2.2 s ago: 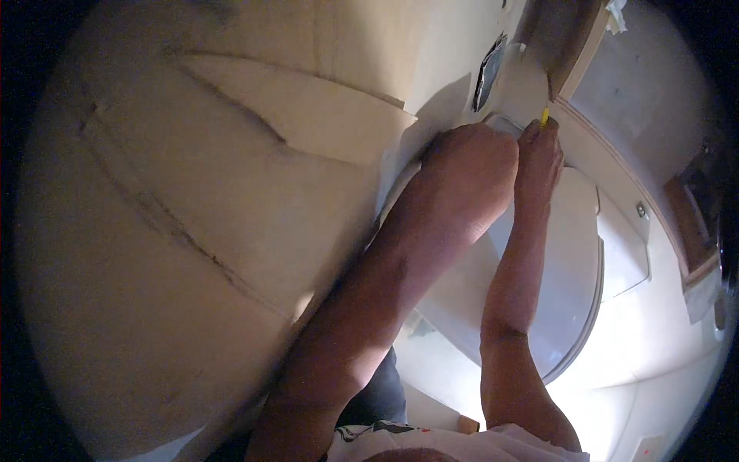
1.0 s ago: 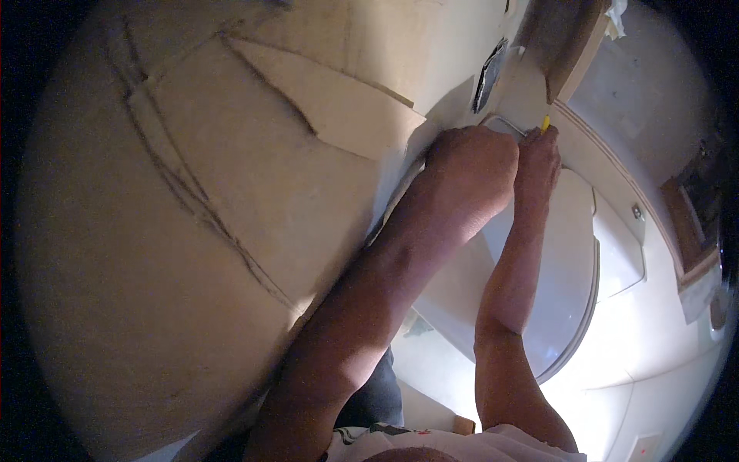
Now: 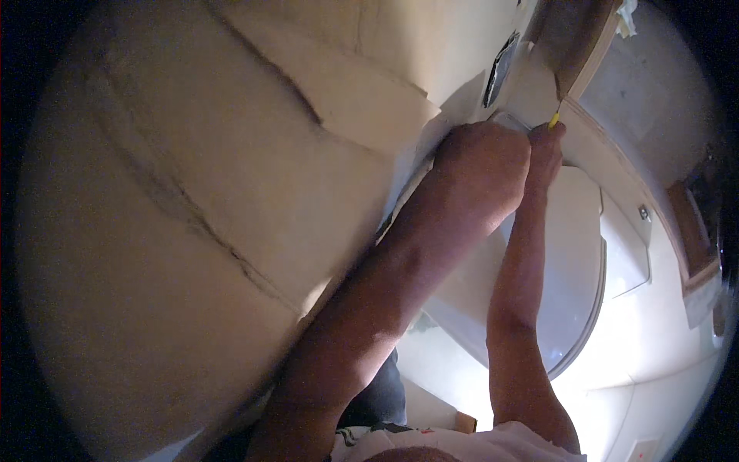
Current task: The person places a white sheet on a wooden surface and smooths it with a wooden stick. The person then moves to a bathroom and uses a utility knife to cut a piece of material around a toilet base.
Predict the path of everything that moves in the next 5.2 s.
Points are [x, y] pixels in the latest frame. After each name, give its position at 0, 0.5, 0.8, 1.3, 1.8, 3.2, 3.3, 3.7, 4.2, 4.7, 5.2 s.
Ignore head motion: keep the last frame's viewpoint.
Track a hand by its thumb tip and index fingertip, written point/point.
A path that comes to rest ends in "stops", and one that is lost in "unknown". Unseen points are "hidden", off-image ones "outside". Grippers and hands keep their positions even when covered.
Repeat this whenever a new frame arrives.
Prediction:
yellow utility knife: [553, 122] [551, 121] [556, 114] [507, 139] [477, 120] [481, 140] [483, 143] [515, 120] [519, 121] [508, 117] [535, 121]
left hand: [500, 172]/[493, 172] [494, 171]/[490, 166] [494, 175]/[489, 171] [535, 145]/[528, 134] [546, 80]/[545, 57] [546, 87]/[537, 90] [544, 78]/[536, 85] [543, 74]/[538, 81] [546, 65]/[538, 62] [547, 63]/[537, 49] [545, 61]/[544, 62]
right hand: [541, 126]/[549, 129] [538, 122]/[548, 123] [541, 115]/[552, 117] [493, 136]/[503, 142] [467, 118]/[487, 123] [486, 127]/[483, 125] [511, 124]/[501, 116] [550, 111]/[550, 102] [555, 117]/[556, 103] [544, 116]/[536, 106] [527, 114]/[530, 115]

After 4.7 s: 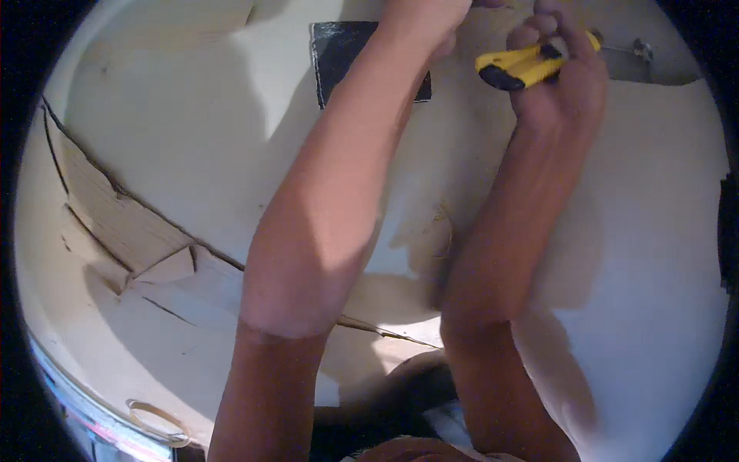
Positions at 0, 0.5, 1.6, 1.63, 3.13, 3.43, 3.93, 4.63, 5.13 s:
yellow utility knife: [535, 61] [562, 38] [589, 23] [592, 24] [599, 28] [583, 21] [567, 6] [582, 15] [581, 6]
left hand: outside outside outside outside outside outside [547, 1]/outside [561, 27]/[557, 23] [554, 28]/[548, 21]
right hand: [572, 22]/[553, 16] [537, 38]/[560, 35] [568, 27]/[591, 34] [570, 27]/[592, 34] [580, 36]/[594, 48] [561, 25]/[580, 34] [550, 14]/[573, 25] [561, 23]/[586, 32] [561, 14]/[585, 23]

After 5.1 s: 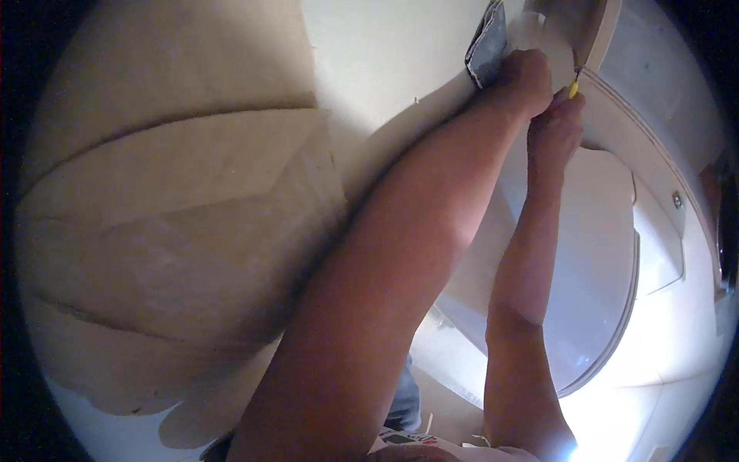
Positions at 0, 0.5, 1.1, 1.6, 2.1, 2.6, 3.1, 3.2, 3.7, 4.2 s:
yellow utility knife: [572, 92] [547, 112] [505, 113] [497, 104] [541, 111] [538, 102] [536, 111] [528, 111] [547, 114] [497, 109]
left hand: [542, 89]/[539, 81] [575, 87]/[568, 81] [563, 77]/[547, 75] [560, 56]/[549, 59] [567, 68]/[559, 80] [563, 58]/[554, 70] [560, 51]/[553, 66] [559, 54]/[553, 69] [548, 48]/[542, 41] [560, 79]/[563, 72]
right hand: [556, 88]/[564, 98] [532, 109]/[538, 121] [495, 109]/[503, 112] [495, 106]/[495, 109] [580, 107]/[579, 106] [576, 101]/[573, 91] [569, 101]/[569, 94] [566, 102]/[565, 91] [554, 108]/[550, 99] [534, 97]/[517, 83]

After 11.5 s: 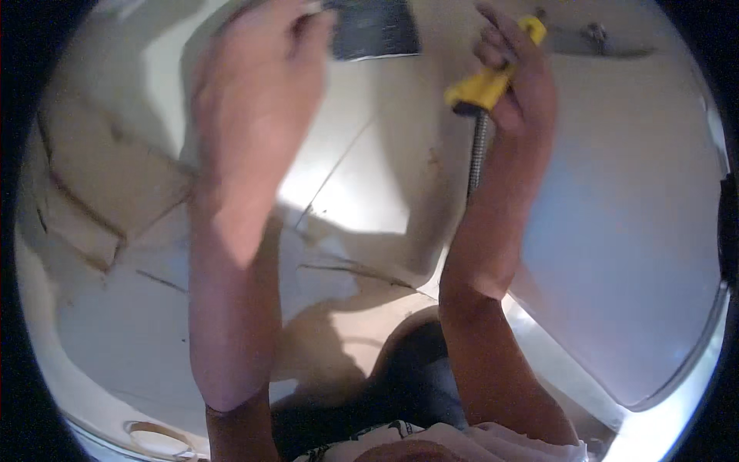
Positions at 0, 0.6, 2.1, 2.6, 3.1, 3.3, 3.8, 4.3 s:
yellow utility knife: [499, 72] outside [496, 31] [504, 31] [564, 87] [571, 86] hidden hidden
right hand: [499, 18]/[484, 17] outside outside [505, 14]/[512, 5] [512, 9]/outside [517, 7]/outside [521, 2]/outside [520, 1]/outside

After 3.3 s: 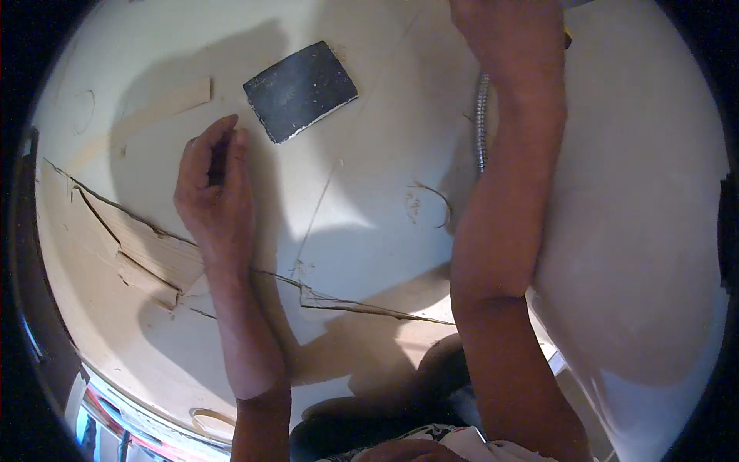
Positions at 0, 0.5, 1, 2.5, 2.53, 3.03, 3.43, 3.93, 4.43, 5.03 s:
left hand: [238, 134]/[229, 120] [237, 138]/[229, 123] [233, 141]/[225, 127] [231, 147]/[225, 134] [231, 147]/[225, 134] [230, 145]/[221, 131] [226, 146]/[216, 132] [226, 144]/[220, 133] stops

